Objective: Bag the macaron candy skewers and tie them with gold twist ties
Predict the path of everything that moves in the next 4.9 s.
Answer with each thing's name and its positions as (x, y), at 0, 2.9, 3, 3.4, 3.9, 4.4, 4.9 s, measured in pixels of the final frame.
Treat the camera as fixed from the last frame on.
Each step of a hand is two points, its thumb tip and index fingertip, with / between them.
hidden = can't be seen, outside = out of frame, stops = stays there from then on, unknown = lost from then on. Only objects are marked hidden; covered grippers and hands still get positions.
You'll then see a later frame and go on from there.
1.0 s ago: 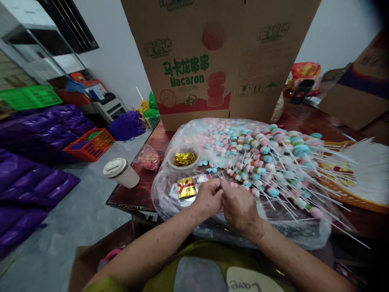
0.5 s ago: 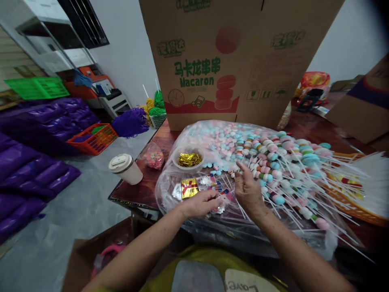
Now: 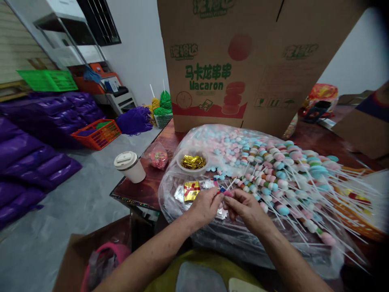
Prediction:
pastel macaron candy skewer: hidden (176, 191) (178, 189) (199, 196) (211, 202) (217, 214) (220, 227)
clear printed candy bag: (224, 196) (176, 195) (178, 193) (199, 200) (210, 205) (215, 218) (219, 231)
gold twist tie: hidden hidden hidden (205, 183) (232, 188) (223, 195) (226, 210)
left hand: (224, 197)/(219, 204) (175, 175)/(177, 176) (177, 174)/(179, 175) (202, 178)/(204, 179) (221, 184)/(218, 187) (228, 200)/(227, 205) (226, 212)/(231, 201)
right hand: (226, 198)/(228, 204) (196, 154)/(197, 150) (198, 153)/(200, 151) (203, 188)/(203, 191) (239, 194)/(236, 199) (224, 197)/(231, 207) (227, 215)/(224, 224)

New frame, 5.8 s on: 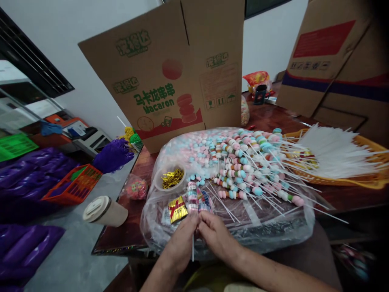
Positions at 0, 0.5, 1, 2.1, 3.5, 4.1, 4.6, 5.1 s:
pink, white and yellow candy skewer: hidden hidden hidden hidden (230, 187) (235, 200) (233, 209) (228, 214)
clear printed candy bag: hidden (203, 206) (200, 200) (211, 200) (205, 194) (214, 202) (217, 210) (212, 214)
left hand: (197, 210)/(207, 214) (206, 208)/(204, 211) (194, 191)/(196, 195) (210, 197)/(208, 201) (193, 196)/(196, 203) (201, 199)/(201, 208) (221, 228)/(214, 211) (225, 241)/(216, 229)

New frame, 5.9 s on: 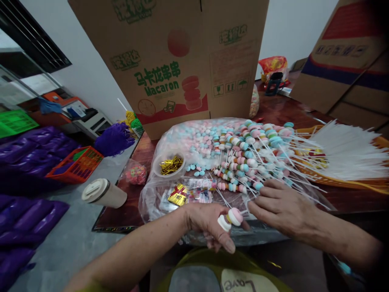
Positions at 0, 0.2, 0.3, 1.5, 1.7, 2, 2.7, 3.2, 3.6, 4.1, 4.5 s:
pink, white and yellow candy skewer: (226, 221) (220, 211) (220, 208) (207, 211) (206, 210) (211, 207) (211, 207) (215, 215) (213, 214) (222, 211) (222, 208)
clear printed candy bag: (210, 207) (210, 208) (210, 208) (197, 208) (197, 209) (202, 207) (204, 208) (205, 209) (207, 211) (208, 213) (209, 205)
left hand: (235, 262)/(245, 235) (229, 243)/(229, 203) (218, 235)/(223, 201) (193, 232)/(191, 217) (196, 226)/(194, 212) (202, 212)/(198, 201) (216, 228)/(207, 210) (220, 229)/(216, 223) (219, 246)/(220, 228) (200, 235)/(205, 226) (203, 211)/(199, 205)
right hand: (257, 211)/(250, 210) (255, 210)/(252, 217) (257, 208)/(255, 216) (240, 213)/(237, 220) (238, 211)/(237, 218) (238, 211)/(244, 221) (247, 207)/(243, 213) (241, 216)/(239, 223) (240, 210)/(238, 214) (261, 209)/(251, 212) (253, 215)/(258, 226)

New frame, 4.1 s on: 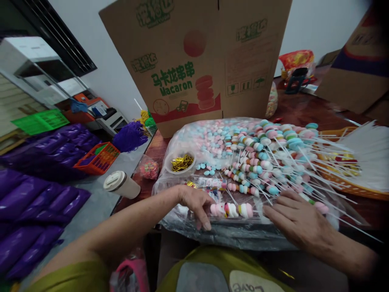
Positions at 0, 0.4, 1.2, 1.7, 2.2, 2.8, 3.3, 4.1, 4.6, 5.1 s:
pink, white and yellow candy skewer: (232, 210) (232, 207) (231, 214) (232, 212) (230, 213) (228, 209) (212, 196) (213, 193) (214, 189) (211, 191)
clear printed candy bag: (218, 210) (218, 204) (217, 212) (219, 212) (219, 210) (208, 211) (202, 188) (203, 184) (207, 182) (203, 183)
left hand: (209, 230)/(214, 223) (212, 208)/(209, 202) (222, 238)/(213, 219) (220, 225)/(213, 217) (231, 235)/(222, 221) (224, 202)/(231, 178) (194, 162)/(198, 168) (193, 166)/(202, 169) (200, 172)/(213, 180) (191, 160)/(198, 167)
right hand: (275, 212)/(263, 214) (265, 217)/(270, 229) (277, 218)/(267, 223) (277, 212)/(275, 222) (269, 221)/(264, 224) (257, 219)/(257, 226) (233, 218)/(231, 224) (236, 212)/(236, 223) (233, 210)/(231, 216) (232, 215)/(233, 223)

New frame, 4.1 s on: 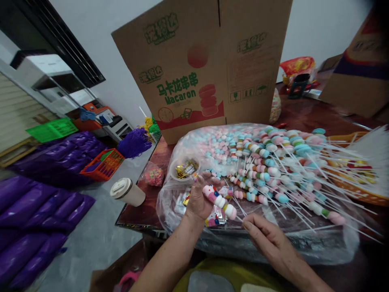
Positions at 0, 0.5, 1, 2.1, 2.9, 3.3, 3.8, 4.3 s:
left hand: (200, 175)/(209, 177) (206, 180)/(220, 189) (197, 168)/(204, 175) (203, 170)/(209, 177) (207, 170)/(206, 176) (205, 174)/(217, 178) (204, 173)/(209, 174) (199, 174)/(214, 177)
right hand: (245, 223)/(246, 235) (242, 221)/(240, 227) (241, 226)/(242, 235) (241, 218)/(243, 233) (247, 224)/(239, 226) (241, 222)/(245, 240) (242, 227)/(239, 231) (236, 230)/(234, 236)

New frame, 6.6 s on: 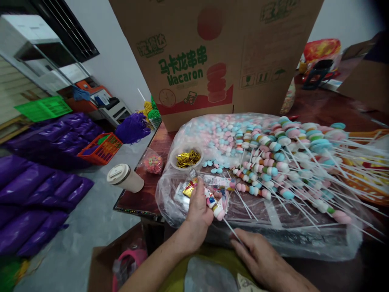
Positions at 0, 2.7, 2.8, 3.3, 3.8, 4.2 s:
pink, white and yellow candy skewer: (213, 204) (235, 214) (234, 215) (233, 217) (229, 220) (224, 215)
clear printed candy bag: (209, 198) (233, 203) (233, 204) (233, 202) (229, 210) (222, 206)
left hand: (202, 176)/(208, 185) (236, 184)/(235, 195) (236, 185)/(235, 194) (236, 185)/(239, 191) (228, 183)/(233, 194) (214, 181)/(223, 194)
right hand: (234, 242)/(239, 254) (236, 205)/(241, 211) (237, 205)/(242, 212) (240, 208)/(236, 211) (233, 225)/(230, 228) (238, 222)/(233, 220)

